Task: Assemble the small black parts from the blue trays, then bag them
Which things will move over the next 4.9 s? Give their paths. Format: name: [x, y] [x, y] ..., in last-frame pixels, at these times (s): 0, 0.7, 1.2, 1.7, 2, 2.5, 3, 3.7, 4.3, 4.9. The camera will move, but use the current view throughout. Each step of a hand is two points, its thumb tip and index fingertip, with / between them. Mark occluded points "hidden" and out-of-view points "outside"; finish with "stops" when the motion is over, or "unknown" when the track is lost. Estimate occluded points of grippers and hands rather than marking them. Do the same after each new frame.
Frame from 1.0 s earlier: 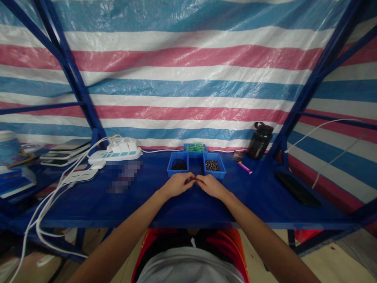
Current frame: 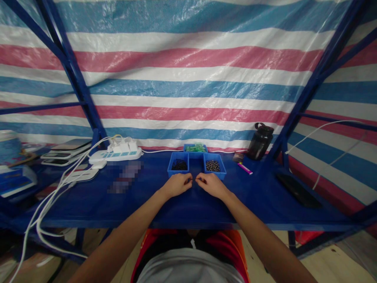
small black part: hidden hidden hidden [189, 172] [191, 181] stops
left hand: [192, 182]/[192, 183] [193, 180]/[195, 179] [180, 167]/[180, 167] [188, 175]/[191, 174] [190, 183]/[190, 184] [191, 183]/[191, 183] [191, 184]/[191, 183] [191, 182]/[192, 182] stops
right hand: [197, 181]/[196, 182] [196, 181]/[196, 185] [205, 173]/[203, 170] [204, 176]/[201, 173] [204, 177]/[202, 176] [199, 179]/[198, 179] [195, 183]/[192, 181] [195, 182]/[195, 183] stops

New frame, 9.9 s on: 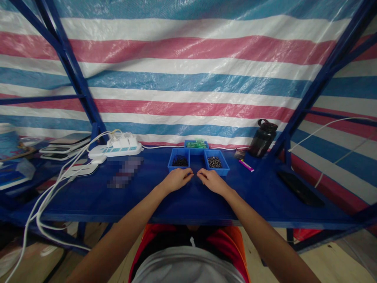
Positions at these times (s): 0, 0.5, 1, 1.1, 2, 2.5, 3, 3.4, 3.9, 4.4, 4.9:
small black part: hidden hidden hidden hidden [184, 163] [187, 168] [191, 180] [192, 176] [193, 179] [193, 177] [192, 174]
left hand: [192, 176]/[192, 177] [195, 178]/[196, 176] [195, 178]/[197, 177] [194, 176]/[195, 176] [185, 165]/[184, 166] [187, 170]/[188, 170] [192, 181]/[190, 182] [192, 180]/[191, 180] [193, 182]/[192, 182] [192, 178]/[193, 179] [191, 175]/[190, 178]
right hand: [198, 175]/[197, 178] [197, 177]/[196, 180] [197, 178]/[197, 183] [197, 178]/[197, 182] [195, 181]/[194, 181] [198, 159]/[198, 161] [195, 159]/[193, 160] [196, 176]/[194, 176] [194, 179]/[195, 180] stops

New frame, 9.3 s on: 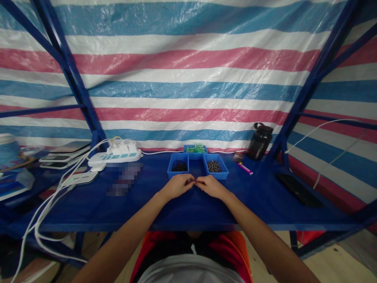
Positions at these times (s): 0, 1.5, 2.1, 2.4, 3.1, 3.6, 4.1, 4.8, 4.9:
right hand: [197, 184]/[196, 188] [196, 185]/[196, 186] [196, 182]/[195, 183] [197, 182]/[195, 183] [197, 184]/[196, 184] [196, 181]/[195, 179] [198, 180]/[197, 184] stops

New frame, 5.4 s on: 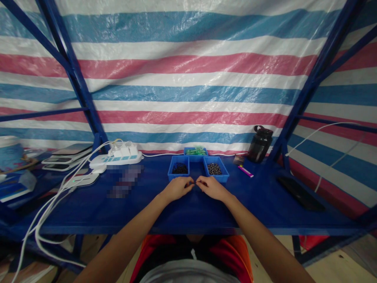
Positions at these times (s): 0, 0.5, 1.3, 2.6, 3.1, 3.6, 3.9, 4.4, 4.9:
left hand: [193, 186]/[194, 185] [195, 187]/[197, 185] [193, 186]/[193, 186] [193, 187]/[194, 186] [194, 184]/[194, 184] [196, 188]/[196, 186] [195, 186]/[195, 184] [193, 186]/[194, 185] [181, 171]/[180, 174]
right hand: [198, 184]/[197, 187] [198, 185]/[199, 191] [198, 185]/[197, 188] [197, 184]/[196, 185] [198, 183]/[198, 183] [198, 186]/[197, 191] [197, 187]/[197, 191] [199, 183]/[197, 183] [200, 168]/[200, 168]

